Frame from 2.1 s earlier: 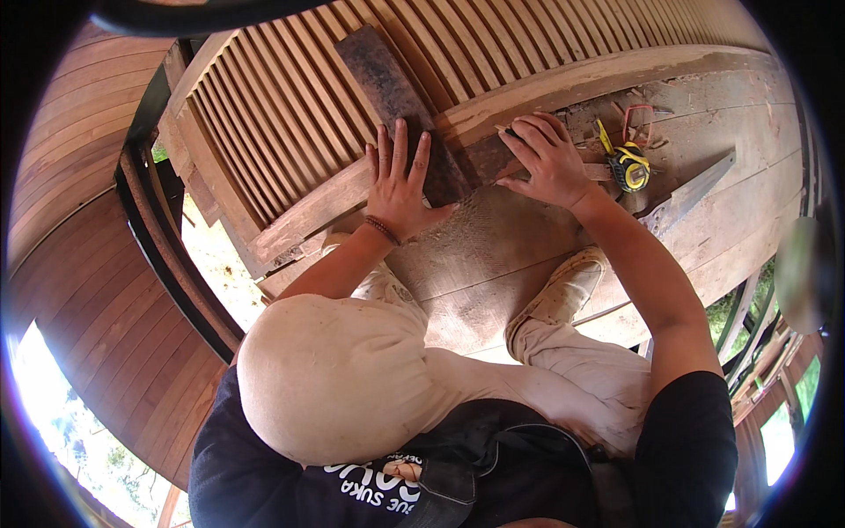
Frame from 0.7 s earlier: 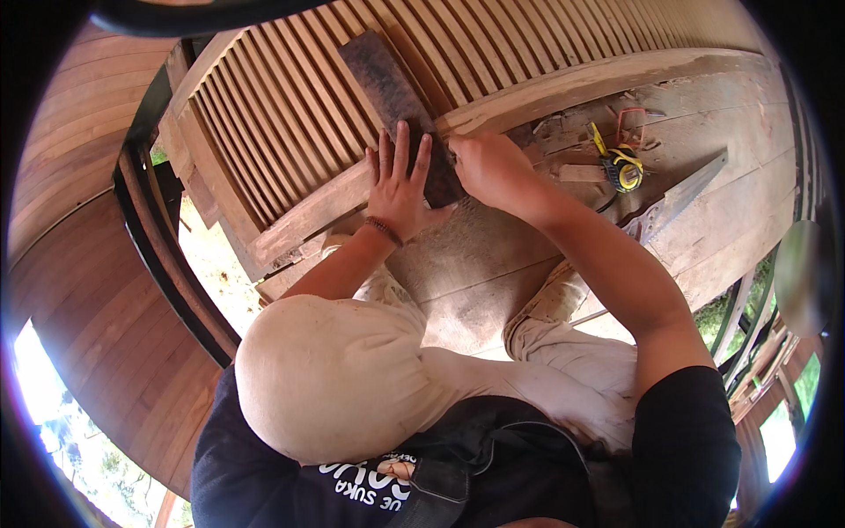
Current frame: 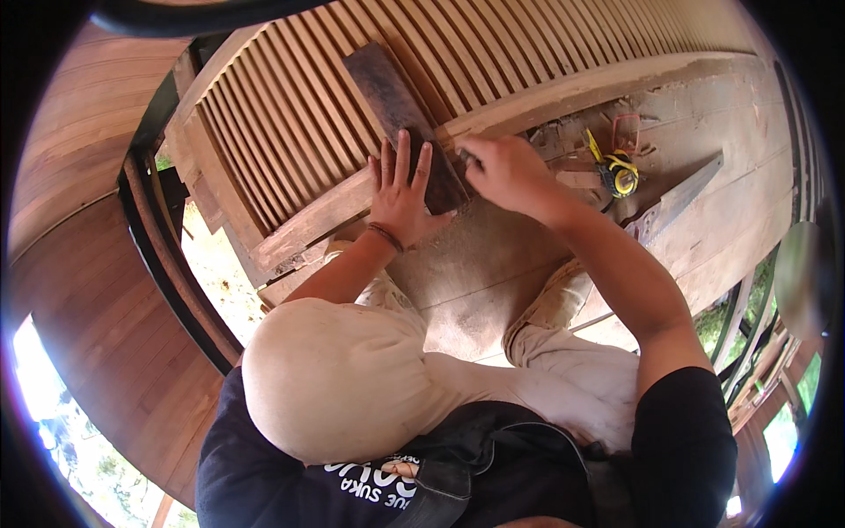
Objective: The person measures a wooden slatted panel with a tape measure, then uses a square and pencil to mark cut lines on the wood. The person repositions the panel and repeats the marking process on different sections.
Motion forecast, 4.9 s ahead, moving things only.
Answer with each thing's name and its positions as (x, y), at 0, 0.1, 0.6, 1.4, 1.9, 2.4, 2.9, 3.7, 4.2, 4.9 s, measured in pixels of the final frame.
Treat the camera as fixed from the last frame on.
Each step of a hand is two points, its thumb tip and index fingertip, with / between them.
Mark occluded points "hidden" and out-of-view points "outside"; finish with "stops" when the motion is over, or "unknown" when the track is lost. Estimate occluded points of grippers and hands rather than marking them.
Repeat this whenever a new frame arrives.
dark wooden L-shaped try square: (418, 140) (418, 139) (412, 134) (343, 40) outside outside outside outside stops
short dark pencil: (469, 158) (475, 140) (474, 149) (454, 8) hidden hidden hidden outside outside outside
right hand: (477, 170)/(473, 159) (487, 166)/(476, 144) (496, 198)/(476, 156) (447, 75)/(443, 9) outside outside outside (380, 14)/outside (381, 23)/outside (380, 26)/outside

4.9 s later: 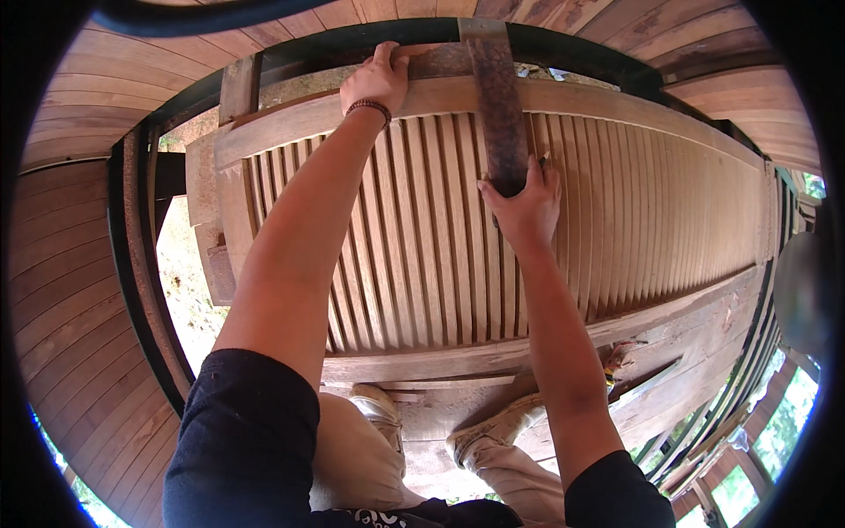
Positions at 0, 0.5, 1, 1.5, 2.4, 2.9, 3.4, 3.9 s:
dark wooden L-shaped try square: (500, 111) (504, 115) (502, 111) (501, 107) (505, 113) (507, 110) (503, 110) (677, 305)
short dark pencil: (544, 162) (532, 138) (488, 89) (483, 84) (486, 85) (488, 85) hidden hidden
wooden slatted panel: (506, 227) (506, 227) (506, 227) (506, 227) (506, 227) (506, 227) (506, 227) (523, 238)
left hand: (404, 58)/(390, 47) (408, 61)/(394, 46) (412, 61)/(399, 48) (414, 61)/(401, 47) (417, 65)/(403, 51) (418, 61)/(404, 47) (408, 55)/(386, 39) (413, 108)/(395, 68)
right hand: (483, 187)/(533, 158) (534, 137)/(538, 119) (481, 92)/(492, 85) (482, 85)/(486, 82) (485, 93)/(486, 90) (489, 89)/(490, 83) (499, 160)/(539, 133) (650, 366)/(682, 347)

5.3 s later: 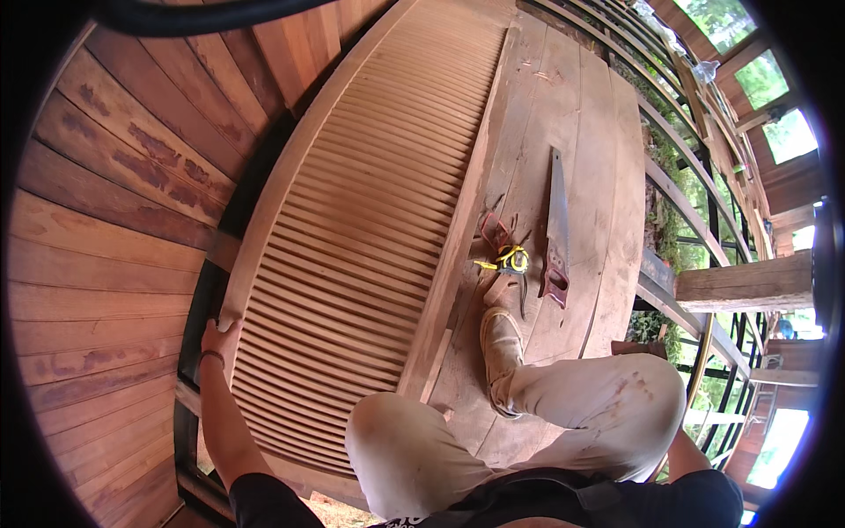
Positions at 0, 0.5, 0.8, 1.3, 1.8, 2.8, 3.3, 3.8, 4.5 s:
dark wooden L-shaped try square: (639, 350) (674, 375) (693, 346) (737, 249) (338, 156) (385, 310) (352, 361) (347, 359) (346, 382)
wooden slatted panel: (376, 218) (343, 235) (300, 272) (283, 315) (288, 306) (368, 369) (355, 405) (345, 411) (344, 418)
left hand: (239, 321)/(217, 322) (193, 335)/(174, 345) (168, 359)/(135, 367) (213, 402)/(176, 397) (226, 400)/(172, 385) (308, 411)/(163, 337) (286, 419)/(156, 369) (283, 422)/(161, 362) (286, 429)/(161, 368)
right hand: (647, 400)/(665, 391) (658, 404)/(673, 395) (639, 378)/(644, 375) (697, 318)/(722, 301) (425, 321)/(451, 199) (479, 408)/(470, 259) (456, 458)/(441, 309) (464, 441)/(443, 314) (470, 423)/(452, 307)

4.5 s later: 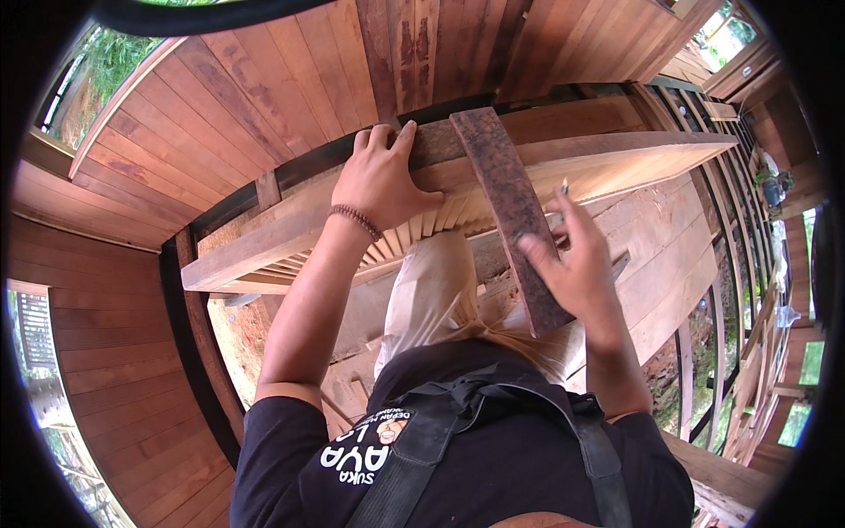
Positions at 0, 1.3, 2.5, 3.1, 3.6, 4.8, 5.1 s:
dark wooden L-shaped try square: (506, 187) (516, 191) (511, 167) (520, 166) (510, 174) (473, 120) (461, 107)
short dark pencil: (564, 193) (487, 173) (540, 102) (529, 98) (519, 94) (514, 88) (512, 86)
wooden slatted panel: (482, 205) (479, 200) (422, 206) (443, 194) (473, 199) stops
left hand: (435, 197)/(409, 121) (444, 191)/(415, 122) (447, 185)/(416, 120) (455, 181)/(421, 109) (426, 147)/(371, 85) (396, 128)/(385, 121) (387, 125)/(379, 123)
right hand: (535, 236)/(559, 192) (492, 169)/(489, 165) (548, 109)/(535, 104) (486, 92)/(482, 95) (497, 96)/(496, 99) (486, 111)/(487, 94) (477, 92)/(491, 84)

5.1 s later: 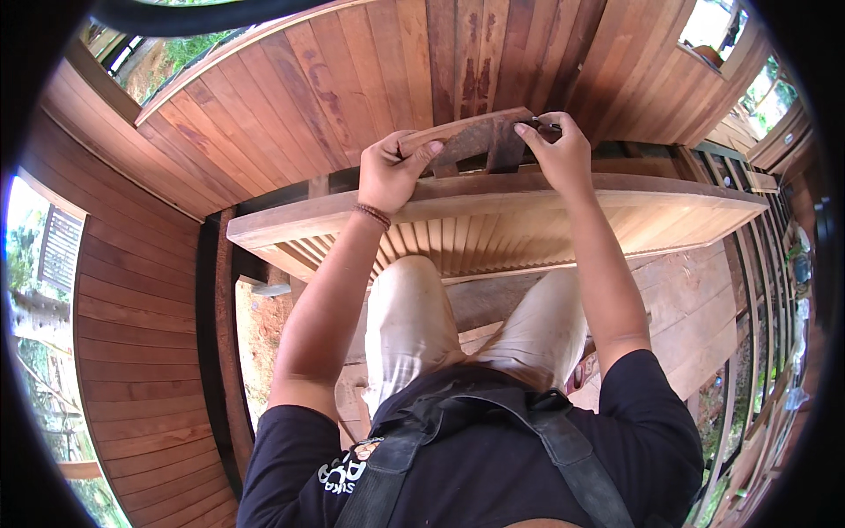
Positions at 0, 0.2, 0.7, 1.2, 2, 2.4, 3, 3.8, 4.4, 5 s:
dark wooden L-shaped try square: (500, 141) (466, 130) (450, 148) (485, 143) (477, 196) (463, 194) (464, 201) (464, 213) stops
short dark pencil: (548, 128) (492, 125) (466, 122) (514, 119) (541, 180) (539, 178) (545, 188) (553, 204) stops
left hand: (434, 146)/(428, 143) (425, 138)/(421, 137) (456, 171)/(447, 147) (450, 150)/(435, 118) (453, 208)/(453, 185) (454, 210)/(456, 179) (457, 217)/(456, 189) (444, 220)/(456, 205) (441, 214)/(455, 200) (441, 224)/(455, 203)
right hand: (516, 129)/(530, 125) (472, 127)/(488, 129) (450, 131)/(454, 126) (540, 149)/(518, 133) (546, 202)/(548, 187) (554, 202)/(544, 180) (557, 206)/(543, 185) (567, 223)/(549, 198) stops

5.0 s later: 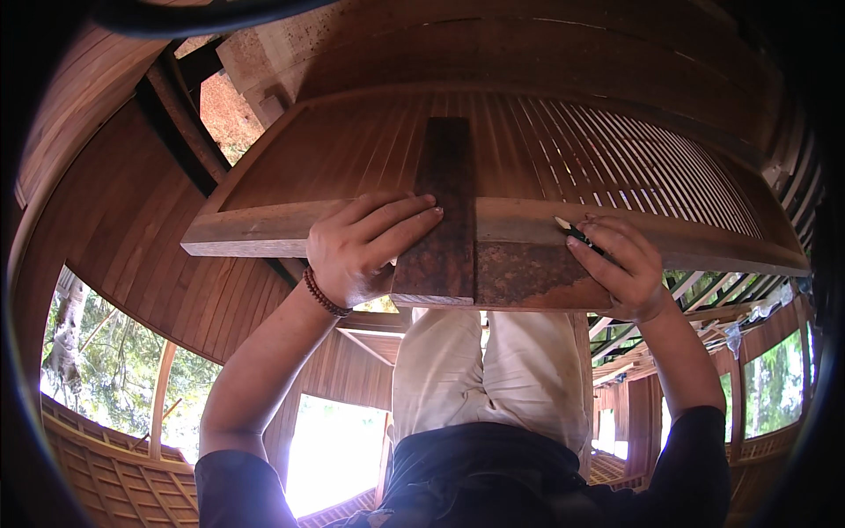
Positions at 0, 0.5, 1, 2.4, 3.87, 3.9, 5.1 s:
short dark pencil: (580, 235) (579, 238) (579, 242) (583, 234) (575, 217) (575, 216) (487, 199)
right hand: (572, 284)/(575, 242) (573, 283)/(575, 243) (576, 281)/(574, 247) (577, 271)/(579, 238) (596, 268)/(583, 225) (599, 261)/(586, 219) (471, 218)/(479, 211)

